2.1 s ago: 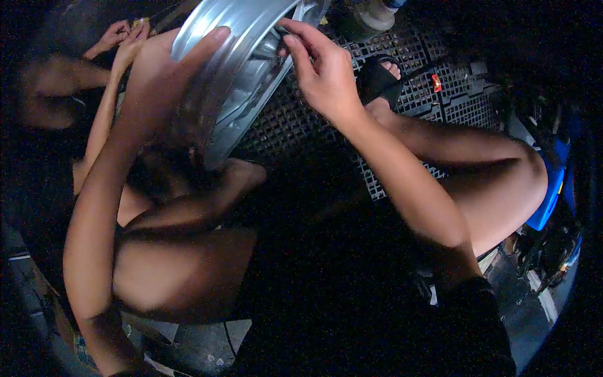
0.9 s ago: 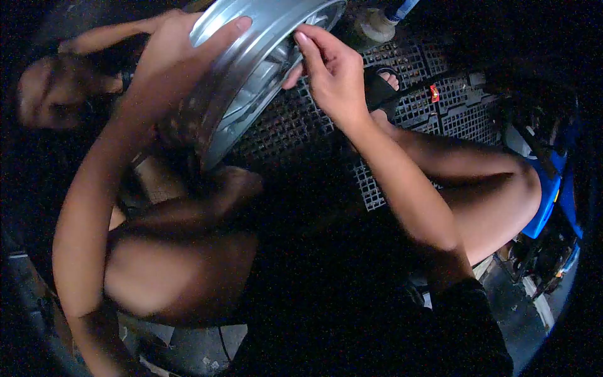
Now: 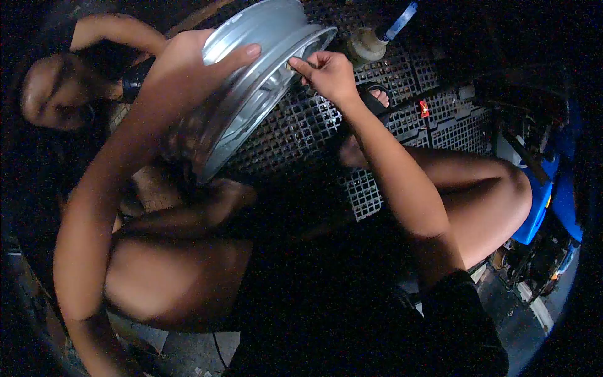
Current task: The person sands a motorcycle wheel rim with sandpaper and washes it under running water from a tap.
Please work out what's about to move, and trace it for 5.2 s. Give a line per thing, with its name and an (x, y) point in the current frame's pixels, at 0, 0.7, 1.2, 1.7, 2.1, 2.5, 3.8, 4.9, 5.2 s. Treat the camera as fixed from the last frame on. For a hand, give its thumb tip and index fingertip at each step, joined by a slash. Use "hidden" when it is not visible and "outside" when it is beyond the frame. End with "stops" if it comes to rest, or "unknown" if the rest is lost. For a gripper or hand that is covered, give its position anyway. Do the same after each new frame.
silver motorcycle wheel rim: (245, 85) (243, 88) (244, 88) (250, 94) (241, 96) (234, 100) (246, 98) (271, 142) (256, 134)
small dark gray sandpaper piece: (293, 66) (301, 70) (295, 76) (305, 72) (303, 64) (301, 60) (287, 92) (379, 63) (331, 34)
left hand: (256, 58)/(237, 57) (250, 63)/(231, 71) (240, 65)/(225, 66) (242, 64)/(212, 63) (244, 64)/(222, 60) (242, 64)/(222, 60) (240, 64)/(222, 68) (291, 53)/(271, 18) (304, 102)/(274, 76)
right hand: (291, 61)/(305, 75) (288, 69)/(300, 88) (292, 70)/(303, 89) (299, 71)/(299, 74) (301, 62)/(299, 65) (302, 58)/(295, 71) (299, 84)/(292, 90) (390, 67)/(381, 68) (339, 34)/(332, 37)

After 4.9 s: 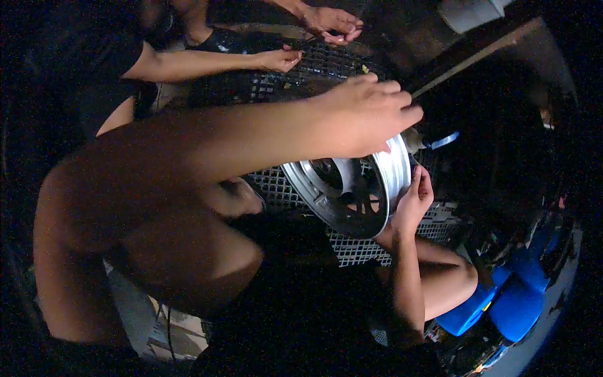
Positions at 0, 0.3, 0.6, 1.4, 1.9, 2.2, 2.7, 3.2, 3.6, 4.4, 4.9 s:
silver motorcycle wheel rim: (351, 184) (324, 169) (318, 166) (340, 157) (354, 164) (352, 163) (341, 152) (361, 159) (351, 153) (412, 123) (412, 123)
small dark gray sandpaper piece: (414, 162) (400, 131) (437, 137) (367, 145) (362, 158) (367, 161) (374, 166) (379, 158) (363, 140) (408, 182) (414, 189)
left hand: (395, 142)/(396, 114) (372, 169)/(358, 139) (368, 158)/(338, 137) (366, 123)/(342, 118) (385, 132)/(365, 129) (385, 132)/(363, 128) (364, 119)/(348, 103) (383, 135)/(371, 122) (364, 136)/(352, 119) (389, 183)/(422, 163) (410, 209)/(442, 177)
right hand: (419, 168)/(412, 165) (406, 135)/(398, 132) (442, 134)/(440, 129) (362, 142)/(369, 146) (364, 164)/(362, 153) (359, 176)/(360, 158) (379, 168)/(380, 164) (370, 157)/(373, 151) (357, 139)/(361, 138) (413, 172)/(412, 171) (429, 190)/(428, 175)

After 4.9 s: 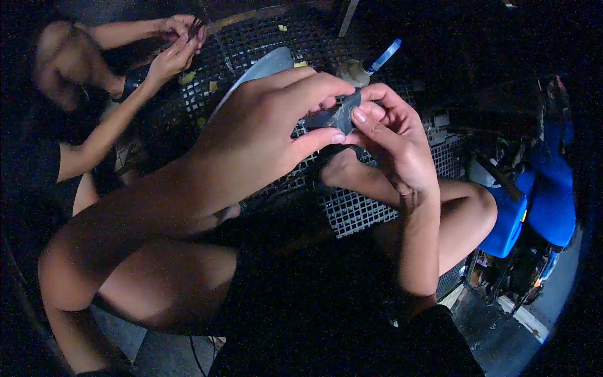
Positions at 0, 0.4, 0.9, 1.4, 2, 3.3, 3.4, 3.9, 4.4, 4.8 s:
silver motorcycle wheel rim: (267, 68) (267, 68) (267, 68) (275, 113) (286, 106) (282, 106) (274, 110) (268, 115) (286, 99) (289, 102)
small dark gray sandpaper piece: (336, 115) (330, 101) (343, 100) (294, 102) hidden hidden hidden hidden (316, 87) hidden
left hand: (339, 139)/(355, 86) (317, 108)/(316, 92) (311, 113)/(303, 105) (247, 111)/(246, 98) (273, 80)/(267, 79) (301, 69)/(275, 89) (297, 68)/(273, 87) (307, 60)/(276, 78) (292, 79)/(276, 64) (287, 84)/(273, 95)
right hand: (358, 109)/(352, 95) (329, 118)/(338, 96) (352, 95)/(356, 87) (299, 111)/(298, 102) (309, 110)/(301, 97) (294, 120)/(286, 105) (295, 123)/(289, 106) (294, 132)/(288, 120) (320, 93)/(319, 82) (303, 101)/(300, 91)

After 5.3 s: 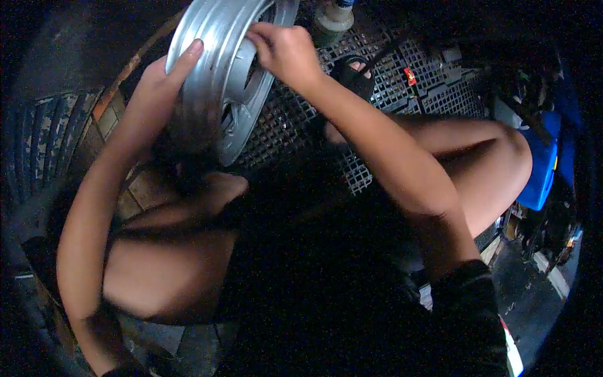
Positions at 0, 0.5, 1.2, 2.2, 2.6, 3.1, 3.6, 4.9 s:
silver motorcycle wheel rim: (224, 68) (220, 73) (210, 95) (218, 78) (215, 80) (214, 81) (199, 125) (201, 87)
small dark gray sandpaper piece: hidden hidden (235, 53) (229, 68) (229, 81) outside (190, 58) (269, 71)
left hand: (201, 47)/(205, 60) (202, 43)/(212, 65) (201, 22)/(195, 47) (220, 7)/(211, 31) (219, 5)/(210, 34) (209, 33)/(214, 32) (174, 40)/(201, 63) (159, 74)/(159, 100)
right hand: (249, 41)/(244, 32) (258, 77)/(241, 60) (249, 65)/(247, 49) (255, 81)/(236, 69) (262, 95)/(235, 85) outside (218, 57)/(199, 67) (273, 75)/(276, 73)

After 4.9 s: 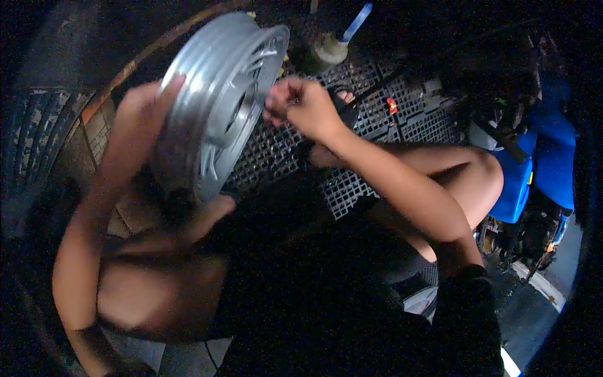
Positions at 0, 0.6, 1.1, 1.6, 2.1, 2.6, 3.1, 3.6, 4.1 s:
silver motorcycle wheel rim: (217, 106) (204, 104) (220, 108) (248, 86) (221, 98) (227, 121) (229, 113) (229, 109) (226, 105)
small dark gray sandpaper piece: (270, 97) hidden hidden (273, 78) (266, 62) (273, 86) (271, 94) hidden hidden
left hand: (182, 87)/(172, 111) (199, 31)/(190, 58) (231, 25)/(219, 53) (218, 77)/(212, 71) (199, 66)/(195, 94) (223, 80)/(209, 96) (224, 75)/(205, 94) (233, 75)/(213, 96) (229, 81)/(212, 98)
right hand: (273, 101)/(276, 100) (247, 80)/(242, 75) (258, 98)/(247, 93) (283, 87)/(281, 79) (267, 63)/(273, 58) (266, 86)/(267, 80) (274, 93)/(273, 87) (274, 104)/(267, 101) (283, 82)/(282, 77)

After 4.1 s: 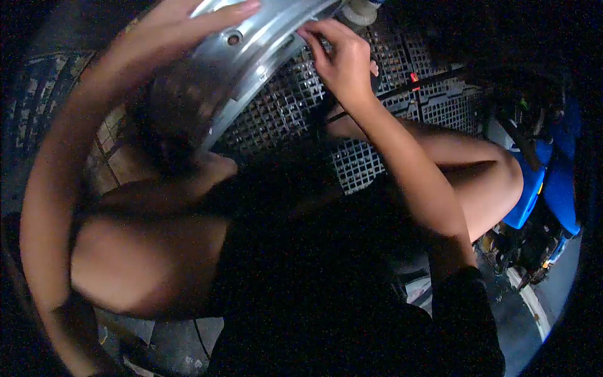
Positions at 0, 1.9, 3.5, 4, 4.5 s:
silver motorcycle wheel rim: (236, 57) (193, 84) (157, 112) (192, 80) (184, 73)
left hand: (242, 27)/(219, 49) outside/(241, 10) (206, 24)/(190, 44) (219, 4)/(190, 29) (177, 42)/(181, 53)
right hand: (307, 37)/(307, 31) (274, 62)/(257, 55) (213, 89)/(192, 74) (280, 51)/(279, 47) (233, 62)/(222, 54)

